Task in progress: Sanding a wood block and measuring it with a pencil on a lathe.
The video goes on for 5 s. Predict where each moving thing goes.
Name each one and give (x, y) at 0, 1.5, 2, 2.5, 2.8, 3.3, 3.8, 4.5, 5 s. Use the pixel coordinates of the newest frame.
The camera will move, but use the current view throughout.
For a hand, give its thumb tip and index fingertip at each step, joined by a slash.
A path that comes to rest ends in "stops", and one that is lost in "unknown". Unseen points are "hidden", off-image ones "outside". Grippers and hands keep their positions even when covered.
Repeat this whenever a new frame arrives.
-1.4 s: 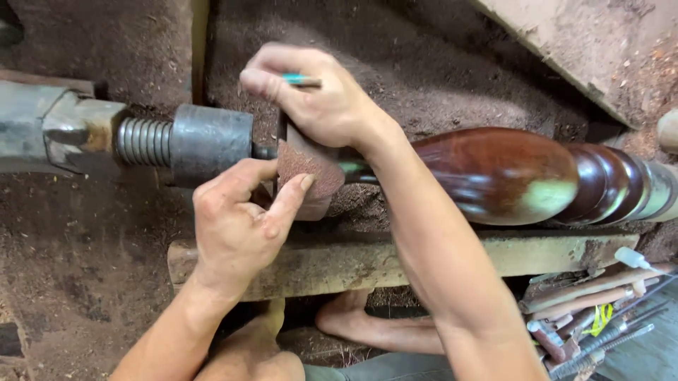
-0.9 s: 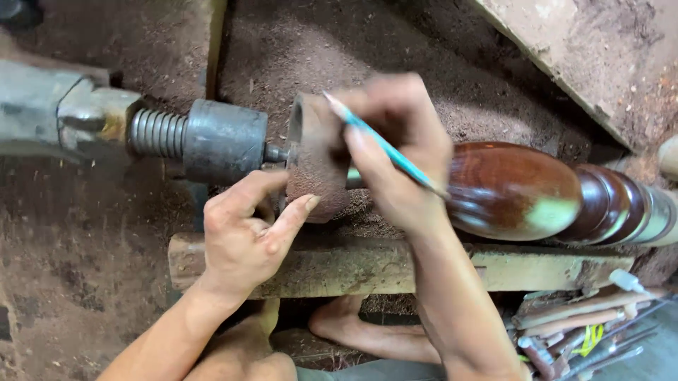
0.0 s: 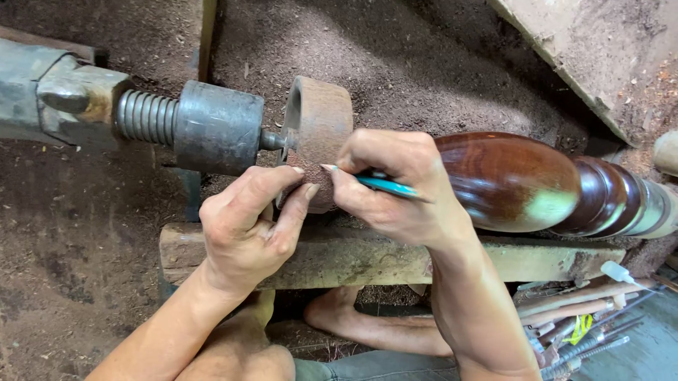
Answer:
teal pencil: (379, 184) (394, 92) (428, 201) (417, 194) (415, 190) (415, 193) (417, 210) (339, 237) (333, 238)
petal-shaped sandpaper piece: (314, 182) (262, 190) (350, 161) (336, 161) stops
left hand: (310, 185)/(297, 169) (246, 194)/(239, 184) (288, 143)/(285, 142) (303, 165)/(300, 162) (298, 159)/(298, 162) (301, 158)/(299, 157) (319, 154)/(302, 154) stops
right hand: (337, 174)/(354, 174) (328, 85)/(330, 85) (369, 181)/(406, 171) (351, 180)/(391, 168) (349, 178)/(390, 164) (349, 180)/(390, 167) (380, 184)/(401, 172) (315, 204)/(326, 208) (310, 204)/(322, 206)

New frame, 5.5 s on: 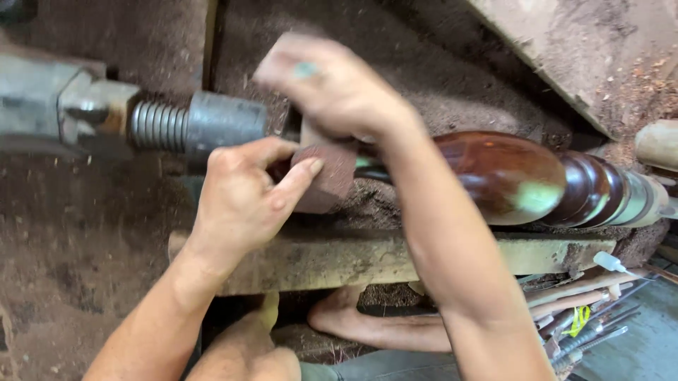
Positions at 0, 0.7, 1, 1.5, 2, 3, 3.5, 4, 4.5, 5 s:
teal pencil: (304, 71) (421, 156) (400, 183) (448, 190) (356, 191) (373, 185) (378, 181) (374, 174) (412, 159) (413, 145)
petal-shaped sandpaper piece: (326, 169) (315, 193) (321, 189) (320, 187) (301, 194) (309, 193) (312, 192) (305, 183) (309, 142) (323, 144)
left hand: (313, 164)/(303, 149) (300, 191)/(290, 170) (305, 186)/(297, 167) (306, 186)/(293, 166) (299, 193)/(291, 170) (300, 191)/(291, 169) (300, 191)/(292, 168) (286, 183)/(275, 174) (301, 165)/(299, 151) (315, 159)/(299, 156)
right hand: (274, 64)/(272, 71) (367, 152)/(374, 135) (344, 188)/(368, 167) (396, 157)/(392, 142) (316, 184)/(336, 185) (328, 180)/(352, 183) (335, 175)/(359, 176) (323, 171)/(319, 139) (339, 164)/(379, 139) (348, 152)/(379, 125)

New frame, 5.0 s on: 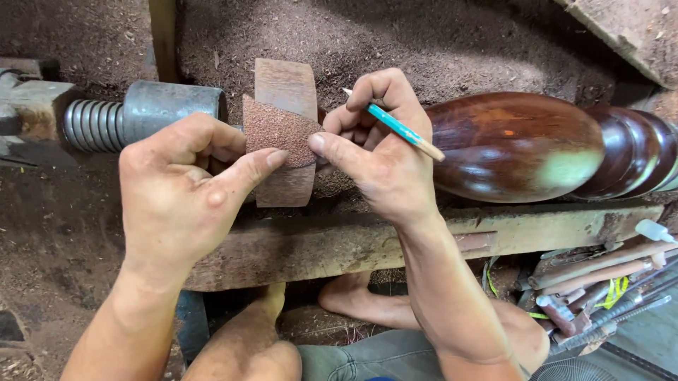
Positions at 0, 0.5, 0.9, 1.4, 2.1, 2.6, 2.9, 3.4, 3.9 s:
teal pencil: (396, 125) (400, 127) (395, 132) (396, 206) (411, 186) (410, 49) (252, 9) (422, 129) (346, 193)
petal-shaped sandpaper piece: (281, 132) (286, 136) (284, 137) (279, 140) (278, 139) (276, 140) (278, 136) (278, 195) (272, 194)
left hand: (272, 151)/(253, 150) (264, 138)/(256, 145) (271, 145)/(254, 148) (270, 146)/(246, 153) (268, 148)/(242, 157) (267, 151)/(243, 156) (266, 154)/(252, 146) (265, 206)/(251, 192) (269, 203)/(246, 190)
right hand: (315, 139)/(352, 102) (320, 142)/(361, 108) (314, 145)/(357, 114) (356, 187)/(375, 173) (362, 168)/(386, 170) (340, 4)/(309, 12) (195, 15)/(217, 48) (337, 65)/(300, 63) (297, 183)/(324, 186)

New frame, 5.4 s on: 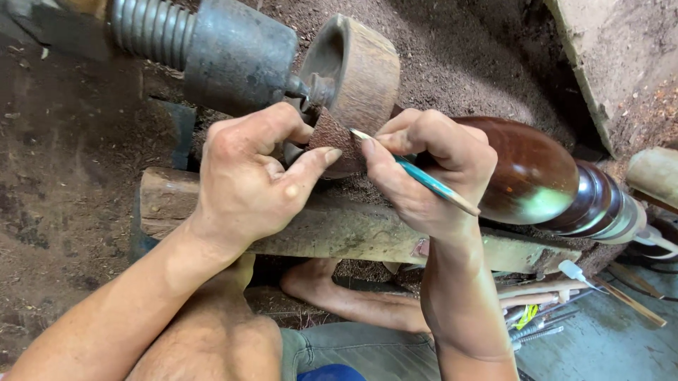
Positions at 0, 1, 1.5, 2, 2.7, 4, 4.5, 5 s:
teal pencil: (417, 174) (521, 109) (398, 40) (543, 190) (455, 184) (378, 222) (371, 218) (533, 158)
petal-shaped sandpaper piece: (334, 142) (346, 148) (211, 92) (443, 125) (383, 128) stops
turned wooden vase with unfinished block end: (500, 167) (500, 167) (513, 177) (521, 173) stops
left hand: (329, 149)/(308, 148) (326, 150)/(308, 139) (165, 100)/(158, 102) (433, 128)/(407, 95) (368, 122)/(352, 116) (366, 125)/(348, 132) (366, 122)/(347, 128) (366, 121)/(352, 121)
right hand: (372, 141)/(402, 158) (478, 39)/(443, 52) (342, 16)/(342, 42) (445, 162)/(497, 147) (391, 154)/(438, 149) (350, 189)/(371, 189) (346, 183)/(369, 190) (507, 114)/(506, 106)

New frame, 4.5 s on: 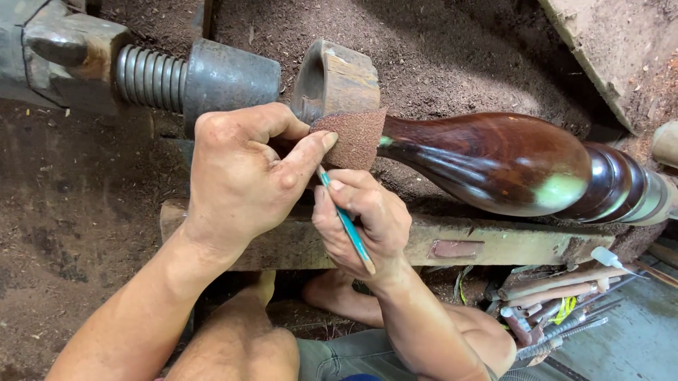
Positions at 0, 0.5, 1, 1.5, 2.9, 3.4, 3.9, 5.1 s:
teal pencil: (346, 220) (490, 147) (391, 66) (435, 123) (419, 173) (435, 172) (431, 167) (378, 165)
petal-shaped sandpaper piece: (350, 137) (348, 138) (344, 143) (348, 173) (343, 155) (339, 159) (334, 164) (315, 166)
turned wooden vase with unfinished block end: (485, 164) (485, 164) (534, 163) (532, 167) (478, 154) stops
left hand: (326, 132)/(311, 140) (326, 131)/(315, 132) (323, 141)/(316, 127) (325, 173)/(320, 149) (317, 157)/(311, 136) (316, 161)/(308, 140) (313, 163)/(303, 147) (308, 163)/(303, 143)
right hand: (321, 190)/(340, 194) (458, 109)/(458, 101) (347, 40)/(353, 48) (401, 103)/(407, 93) (359, 171)/(408, 155) (398, 153)/(422, 141) (380, 149)/(395, 153) (331, 141)/(349, 152)

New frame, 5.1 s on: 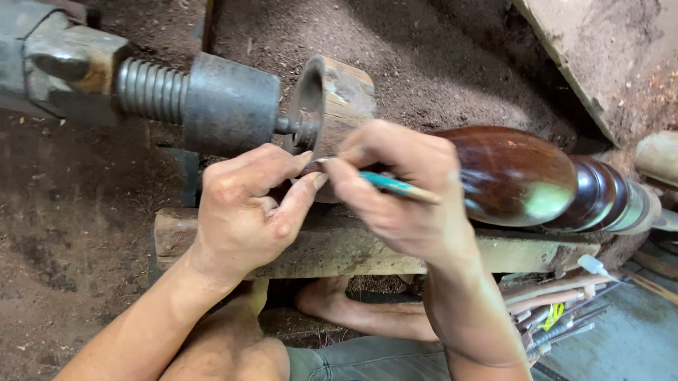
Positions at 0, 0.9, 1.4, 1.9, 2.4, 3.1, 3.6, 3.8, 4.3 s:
teal pencil: (383, 181) (566, 101) (340, 24) (380, 59) (403, 172) (407, 178) (476, 240) (425, 227) (396, 215)
petal-shaped sandpaper piece: (321, 180) (377, 43) (323, 109) (344, 149) (334, 137) (339, 139) (343, 139) (354, 143) (343, 149)
turned wooden vase with unfinished block end: (487, 175) (487, 175) (508, 175) (506, 168) (494, 167) stops
left hand: (314, 177)/(310, 158) (274, 98)/(284, 73) (292, 124)/(293, 118) (326, 162)/(315, 158) (321, 146)/(304, 146) (323, 150)/(302, 155) (329, 145)/(308, 126) (331, 149)/(341, 102) (316, 163)/(344, 137)
right hand: (338, 158)/(355, 168) (412, 97)/(478, 48) (311, 19)/(305, 42) (342, 41)/(331, 46) (363, 152)/(367, 153) (363, 155)/(369, 155) (457, 190)/(445, 167) (397, 204)/(411, 201) (357, 196)/(379, 202)

